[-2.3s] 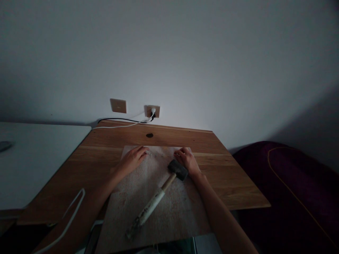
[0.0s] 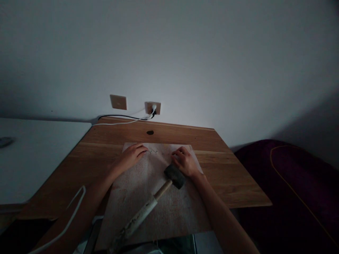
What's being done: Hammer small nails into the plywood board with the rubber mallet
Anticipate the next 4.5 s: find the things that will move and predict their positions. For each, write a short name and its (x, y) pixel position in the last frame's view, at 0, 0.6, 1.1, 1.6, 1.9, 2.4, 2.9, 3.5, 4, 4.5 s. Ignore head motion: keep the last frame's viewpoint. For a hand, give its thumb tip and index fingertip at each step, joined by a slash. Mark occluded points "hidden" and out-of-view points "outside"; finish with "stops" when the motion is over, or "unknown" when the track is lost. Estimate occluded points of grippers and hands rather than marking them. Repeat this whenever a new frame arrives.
left hand: (145, 152)/(149, 153) (146, 149)/(146, 150) (153, 160)/(154, 160) (151, 154)/(153, 153) (155, 152)/(156, 150) (150, 153)/(156, 151) (150, 152)/(156, 151) (152, 151)/(156, 153) (153, 151)/(155, 153) (155, 151)/(153, 152)
right hand: (172, 157)/(170, 155) (173, 154)/(170, 153) (166, 152)/(166, 153) (167, 151)/(169, 153) (168, 151)/(169, 153) (170, 152)/(168, 153) (170, 152)/(167, 151) (170, 151)/(167, 151) (169, 151)/(166, 152) (163, 153)/(163, 152)

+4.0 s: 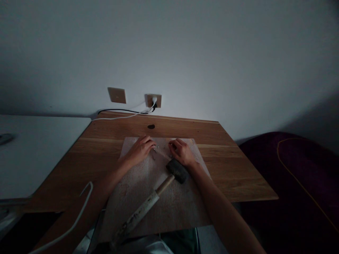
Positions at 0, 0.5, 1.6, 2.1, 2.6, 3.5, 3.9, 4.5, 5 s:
left hand: (154, 146)/(156, 147) (156, 145)/(154, 147) (159, 146)/(157, 147) (158, 146)/(159, 146) (159, 145)/(158, 146) (161, 148)/(159, 150) (161, 146)/(158, 151) (154, 142)/(160, 140) (125, 196)/(129, 181)
right hand: (170, 145)/(168, 146) (164, 147)/(164, 146) (164, 146)/(162, 147) (165, 147)/(162, 146) (165, 147)/(160, 146) (167, 146)/(163, 148) (167, 147)/(164, 149) (184, 135)/(179, 133) (201, 176)/(197, 167)

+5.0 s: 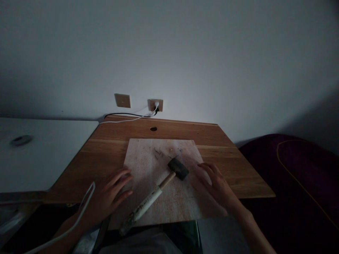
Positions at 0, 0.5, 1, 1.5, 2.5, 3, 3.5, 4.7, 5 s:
plywood board: (162, 176) (161, 176) (138, 171) (103, 167) (107, 168) (152, 172) (164, 174) (162, 177) (162, 177)
left hand: (131, 190)/(134, 178) (131, 225)/(135, 196) (112, 207)/(110, 183) unknown
right hand: (201, 173)/(197, 166) (204, 193)/(200, 183) (180, 194)/(175, 182) (148, 189)/(146, 179) (155, 187)/(152, 180) (203, 174)/(202, 175) (215, 178)/(216, 177) (188, 189)/(188, 181) (179, 198)/(172, 187)

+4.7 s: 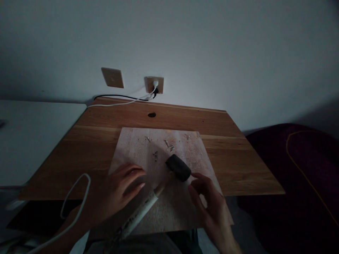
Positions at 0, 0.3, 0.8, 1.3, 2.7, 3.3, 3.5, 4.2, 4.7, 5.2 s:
left hand: (142, 181)/(146, 177) (144, 194)/(152, 189) (143, 193)/(151, 190) (141, 194)/(148, 189) (140, 192)/(146, 188) stops
right hand: (190, 189)/(189, 179) (178, 202)/(170, 184) (173, 189)/(171, 186) (174, 182)/(179, 191) (182, 186)/(173, 179) (175, 187)/(167, 179) (174, 186)/(167, 180) (174, 185)/(166, 177) (175, 182)/(165, 174) (176, 177)/(165, 177)

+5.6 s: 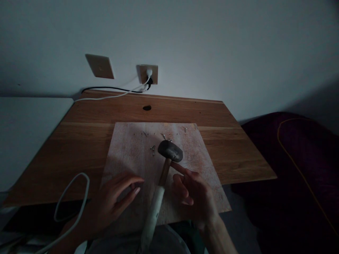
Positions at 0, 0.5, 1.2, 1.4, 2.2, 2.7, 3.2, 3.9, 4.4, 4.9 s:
rubber mallet with black head and white handle: (161, 187) (162, 186) (162, 186) (168, 187) (171, 191) (175, 193) (182, 192) (187, 187) stops
right hand: (184, 168)/(169, 166) (186, 169)/(172, 164) (175, 168)/(171, 169) (181, 168)/(170, 166) (187, 173)/(178, 169) (189, 176)/(175, 169) (196, 175)/(182, 169) (202, 175)/(187, 168) (196, 172)/(186, 169) unknown

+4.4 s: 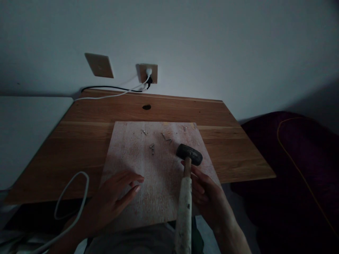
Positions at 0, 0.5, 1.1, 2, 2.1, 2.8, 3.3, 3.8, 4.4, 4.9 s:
rubber mallet with black head and white handle: (186, 186) (188, 186) (190, 186) (188, 187) (188, 187) (191, 188) (194, 187) (188, 189) (187, 186) (187, 187)
left hand: (137, 185)/(143, 183) (137, 185)/(142, 184) (138, 185)/(143, 183) (137, 183)/(141, 180) (137, 183)/(141, 179) (137, 182)/(141, 180) (138, 182)/(142, 180) (137, 182)/(142, 180) (180, 123)/(184, 123) (184, 127)/(187, 126)

